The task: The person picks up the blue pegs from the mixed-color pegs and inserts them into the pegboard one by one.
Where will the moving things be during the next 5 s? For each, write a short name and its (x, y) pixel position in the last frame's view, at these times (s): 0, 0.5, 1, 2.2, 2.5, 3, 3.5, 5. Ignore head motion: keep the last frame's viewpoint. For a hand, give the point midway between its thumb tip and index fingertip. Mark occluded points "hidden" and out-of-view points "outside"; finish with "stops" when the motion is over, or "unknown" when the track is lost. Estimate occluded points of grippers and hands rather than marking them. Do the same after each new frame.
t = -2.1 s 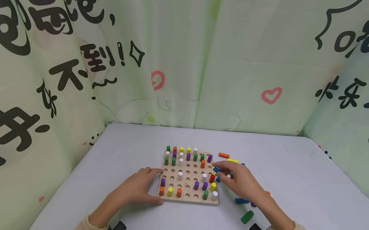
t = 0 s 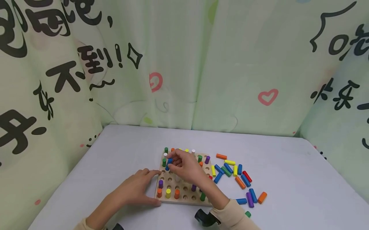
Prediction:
blue peg: (169, 164) (167, 164) (164, 166) (163, 169) stops
right hand: (174, 161) (172, 161) (169, 163) (171, 165) (178, 166) (195, 170) (215, 167) (223, 180)

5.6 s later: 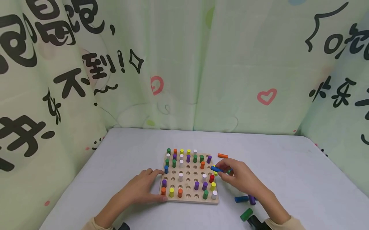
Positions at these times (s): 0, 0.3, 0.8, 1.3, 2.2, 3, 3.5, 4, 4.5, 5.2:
blue peg: (216, 169) (209, 166) (198, 163) (187, 163) (176, 166) (174, 170) stops
right hand: (221, 170) (214, 167) (204, 164) (193, 164) (184, 166) (178, 165) (181, 165) (188, 168) (204, 169) (224, 168)

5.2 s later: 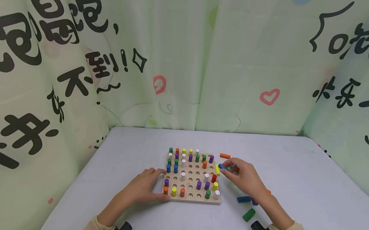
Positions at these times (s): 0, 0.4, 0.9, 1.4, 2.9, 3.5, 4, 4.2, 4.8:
blue peg: (222, 167) (222, 167) (222, 167) (222, 168) (223, 165) (213, 163) (202, 166) (198, 166) (189, 169)
right hand: (226, 168) (227, 169) (227, 169) (227, 169) (230, 166) (221, 163) (210, 165) (206, 165) (196, 166)

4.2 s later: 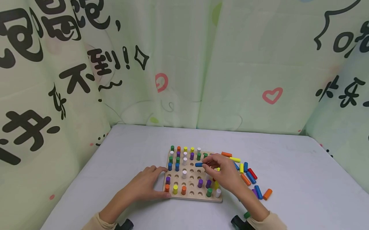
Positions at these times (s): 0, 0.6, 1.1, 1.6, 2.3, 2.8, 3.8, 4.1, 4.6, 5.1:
blue peg: (199, 165) (190, 167) (186, 168) stops
right hand: (207, 163) (197, 165) (192, 164) (190, 163) (199, 167) (210, 166) (231, 164) (235, 164) (238, 164) (238, 165)

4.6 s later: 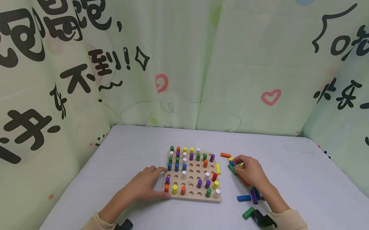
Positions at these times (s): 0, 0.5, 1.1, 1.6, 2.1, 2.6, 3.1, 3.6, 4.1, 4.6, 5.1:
blue peg: (232, 164) (232, 165) (233, 164) (230, 164) (225, 163) (214, 163) (204, 163) (197, 166) (194, 169) stops
right hand: (237, 164) (237, 166) (238, 165) (235, 165) (230, 164) (220, 164) (210, 164) (204, 165) (199, 165) (196, 164) (201, 166)

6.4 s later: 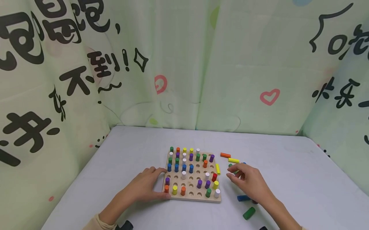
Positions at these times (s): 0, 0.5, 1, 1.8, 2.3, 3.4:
blue peg: (249, 177) (249, 177) (249, 177) (248, 175) (249, 177) (232, 171)
right hand: (231, 172) (241, 174) (250, 176) (252, 177) (253, 178) (237, 172)

